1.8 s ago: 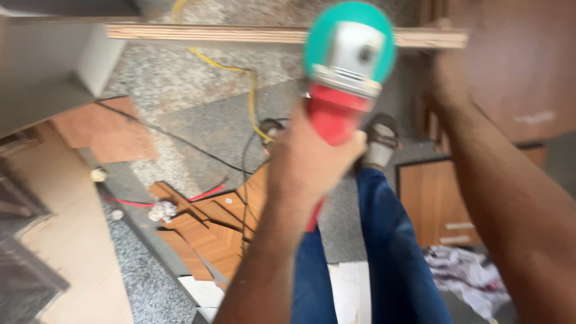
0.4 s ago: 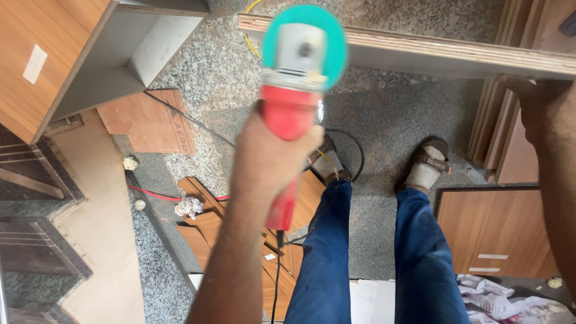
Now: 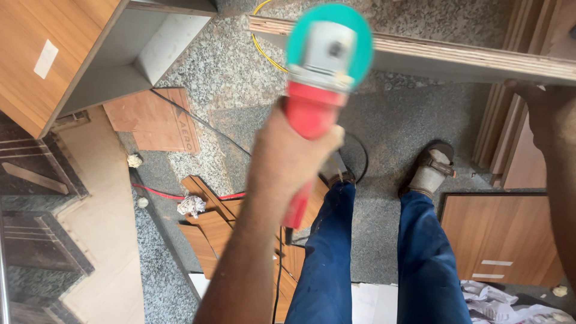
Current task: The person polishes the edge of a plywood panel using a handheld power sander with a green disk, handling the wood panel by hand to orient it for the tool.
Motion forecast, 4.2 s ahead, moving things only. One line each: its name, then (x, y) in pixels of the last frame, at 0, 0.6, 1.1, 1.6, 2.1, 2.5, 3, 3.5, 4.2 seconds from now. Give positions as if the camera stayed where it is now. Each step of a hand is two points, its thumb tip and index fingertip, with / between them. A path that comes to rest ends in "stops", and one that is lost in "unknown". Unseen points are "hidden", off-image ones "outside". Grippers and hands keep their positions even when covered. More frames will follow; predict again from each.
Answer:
red power sander with green disk: (319, 92) (265, 87) (313, 91) (304, 104) (294, 106) (295, 105) (322, 110) (355, 114) (411, 119)
plywood panel: (428, 56) (430, 56) (424, 62) (419, 61) (418, 62) (414, 63) (409, 69) (408, 65) (464, 66)
left hand: (341, 131)/(312, 100) (294, 118)/(269, 95) (335, 129)/(308, 101) (328, 137)/(298, 113) (322, 135)/(293, 113) (326, 133)/(300, 110) (347, 142)/(316, 117) (374, 152)/(338, 123) (422, 161)/(379, 128)
right hand: (508, 84)/(528, 68) (513, 83)/(531, 78) (511, 92)/(523, 85) (506, 92)/(527, 79) (497, 93)/(530, 79) (494, 90)/(532, 79) (490, 92)/(528, 83) (486, 90)/(525, 82) (490, 87)/(538, 70)

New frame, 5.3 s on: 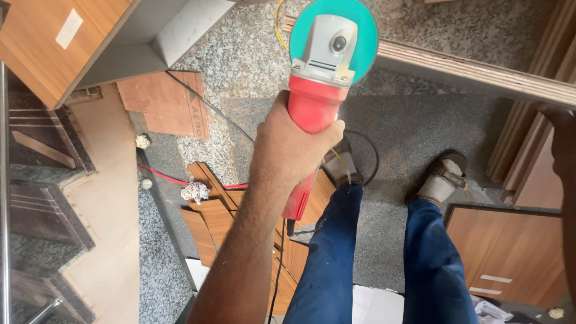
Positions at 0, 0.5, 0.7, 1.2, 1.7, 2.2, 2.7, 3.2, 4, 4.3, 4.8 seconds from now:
red power sander with green disk: (319, 88) (335, 98) (304, 87) (326, 99) (327, 102) (274, 90) (350, 107) (343, 104) (409, 124) (406, 119) (473, 130)
plywood panel: (441, 68) (445, 65) (447, 64) (447, 64) (442, 72) (441, 71) (445, 70) (442, 65) (452, 70) (445, 64) (403, 49)
left hand: (339, 127)/(310, 98) (349, 144)/(315, 110) (329, 125)/(301, 98) (347, 138)/(316, 105) (348, 138)/(320, 109) (303, 114)/(279, 96) (369, 146)/(337, 118) (368, 137)/(334, 108) (431, 163)/(389, 127) (433, 159)/(394, 124) (482, 179)/(431, 135)
right hand: (539, 107)/(539, 104) (541, 108)/(550, 95) (539, 107)/(553, 95) (538, 101)/(553, 91) (526, 106)/(547, 99) (533, 107)/(555, 95) (537, 105)/(559, 101) (527, 98)/outside (507, 98)/(548, 93) (508, 92)/(548, 80) (514, 87)/(546, 76)

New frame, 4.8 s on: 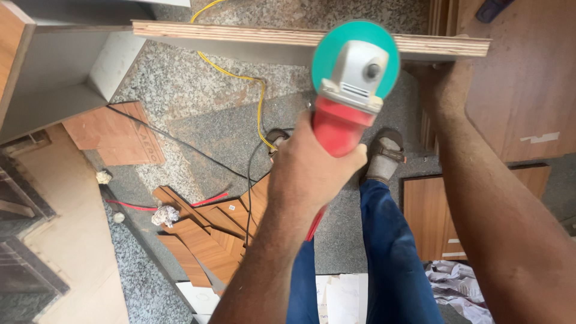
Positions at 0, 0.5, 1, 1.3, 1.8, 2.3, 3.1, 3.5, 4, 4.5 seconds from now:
red power sander with green disk: (346, 110) (376, 104) (360, 92) (310, 97) (406, 95) (444, 87) (282, 94) (228, 103) (176, 102) (182, 101)
plywood panel: (301, 43) (305, 45) (309, 48) (362, 49) (293, 44) (297, 39) (369, 45) (359, 45) (374, 46) (376, 49)
left hand: (360, 153)/(317, 122) (392, 147)/(349, 116) (380, 137)/(337, 108) (340, 128)/(300, 104) (422, 136)/(372, 105) (454, 135)/(401, 100) (307, 135)/(268, 112) (255, 138)/(225, 117) (207, 131)/(183, 113) (213, 133)/(192, 113)
right hand: (405, 59)/(431, 43) (427, 54)/(433, 51) (437, 50)/(439, 50) (425, 51)/(437, 52) (421, 53)/(429, 52) (429, 56)/(427, 55) (437, 62)/(460, 37) (443, 65)/(458, 55) (459, 67)/(469, 59) (456, 68)/(468, 59)

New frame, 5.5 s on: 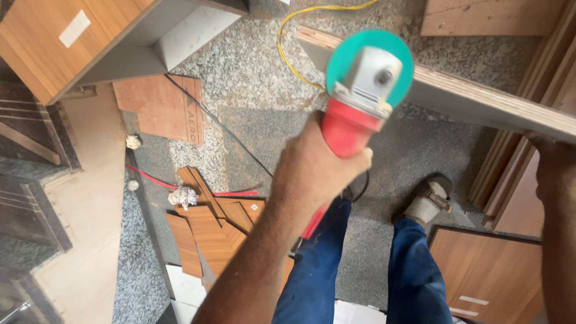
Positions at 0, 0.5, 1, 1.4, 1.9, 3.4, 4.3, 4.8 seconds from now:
red power sander with green disk: (355, 115) (232, 121) (212, 178) (206, 201) (202, 201) (350, 103) (343, 102) (519, 152)
plywood panel: (445, 95) (442, 92) (388, 115) (371, 105) (342, 80) (418, 81) (392, 75) (358, 62)
left hand: (369, 157)/(335, 121) (258, 144)/(243, 129) (233, 192)/(224, 180) (223, 209)/(211, 198) (223, 214)/(213, 204) (362, 146)/(327, 113) (363, 136)/(332, 106) (521, 199)/(473, 154)
right hand: (527, 135)/(541, 128) (557, 153)/(565, 148) (374, 127)/(396, 106) (360, 115)/(369, 94) (431, 122)/(444, 105) (479, 118)/(514, 112) (474, 115)/(504, 112) (501, 117)/(494, 120)

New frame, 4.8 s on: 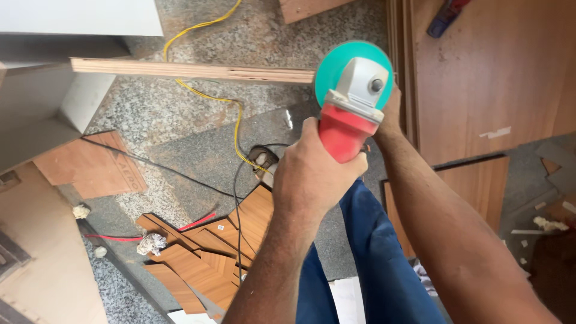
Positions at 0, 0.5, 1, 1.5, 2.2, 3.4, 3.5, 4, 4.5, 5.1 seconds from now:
red power sander with green disk: (350, 119) (261, 123) (96, 131) (146, 192) (135, 273) (174, 236) (177, 229) (232, 138) (129, 147) (125, 151)
plywood panel: (236, 73) (317, 73) (287, 73) (275, 88) (202, 112) (302, 77) (296, 75) (305, 80) stops
left hand: (362, 158)/(323, 131) (285, 154)/(250, 131) (131, 146)/(117, 138) (166, 215)/(153, 190) (153, 279)/(143, 269) (198, 246)/(183, 232) (202, 239)/(183, 223) (256, 165)/(222, 147) (160, 159)/(135, 144) (156, 164)/(141, 150)
right hand: (372, 81)/(369, 85) (363, 89)/(377, 81) (370, 85)/(387, 69) (384, 101)/(402, 90) (191, 105)/(204, 81) (389, 88)/(388, 78) (381, 88)/(383, 79) (374, 88)/(382, 81) (379, 90)/(386, 82) (380, 89)/(391, 84)

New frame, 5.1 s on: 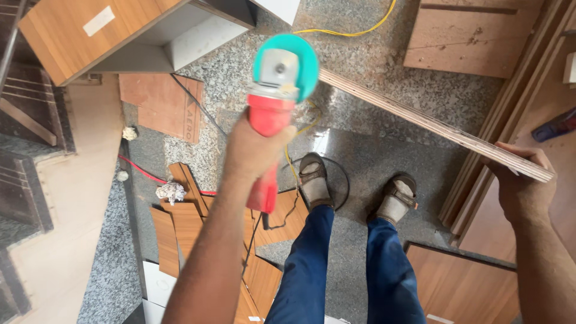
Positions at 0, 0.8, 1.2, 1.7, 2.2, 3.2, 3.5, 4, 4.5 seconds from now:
red power sander with green disk: (272, 106) (344, 137) (282, 109) (289, 119) (272, 112) (281, 112) (298, 119) (264, 99) (327, 128)
plywood panel: (419, 119) (417, 117) (417, 118) (412, 117) (417, 117) (419, 117) (416, 115) (414, 114) (404, 108)
left hand: (293, 129)/(278, 111) (354, 169)/(329, 138) (301, 133)/(285, 110) (307, 143)/(289, 122) (293, 137)/(276, 119) (299, 137)/(283, 113) (314, 147)/(297, 121) (286, 122)/(272, 106) (342, 157)/(321, 130)

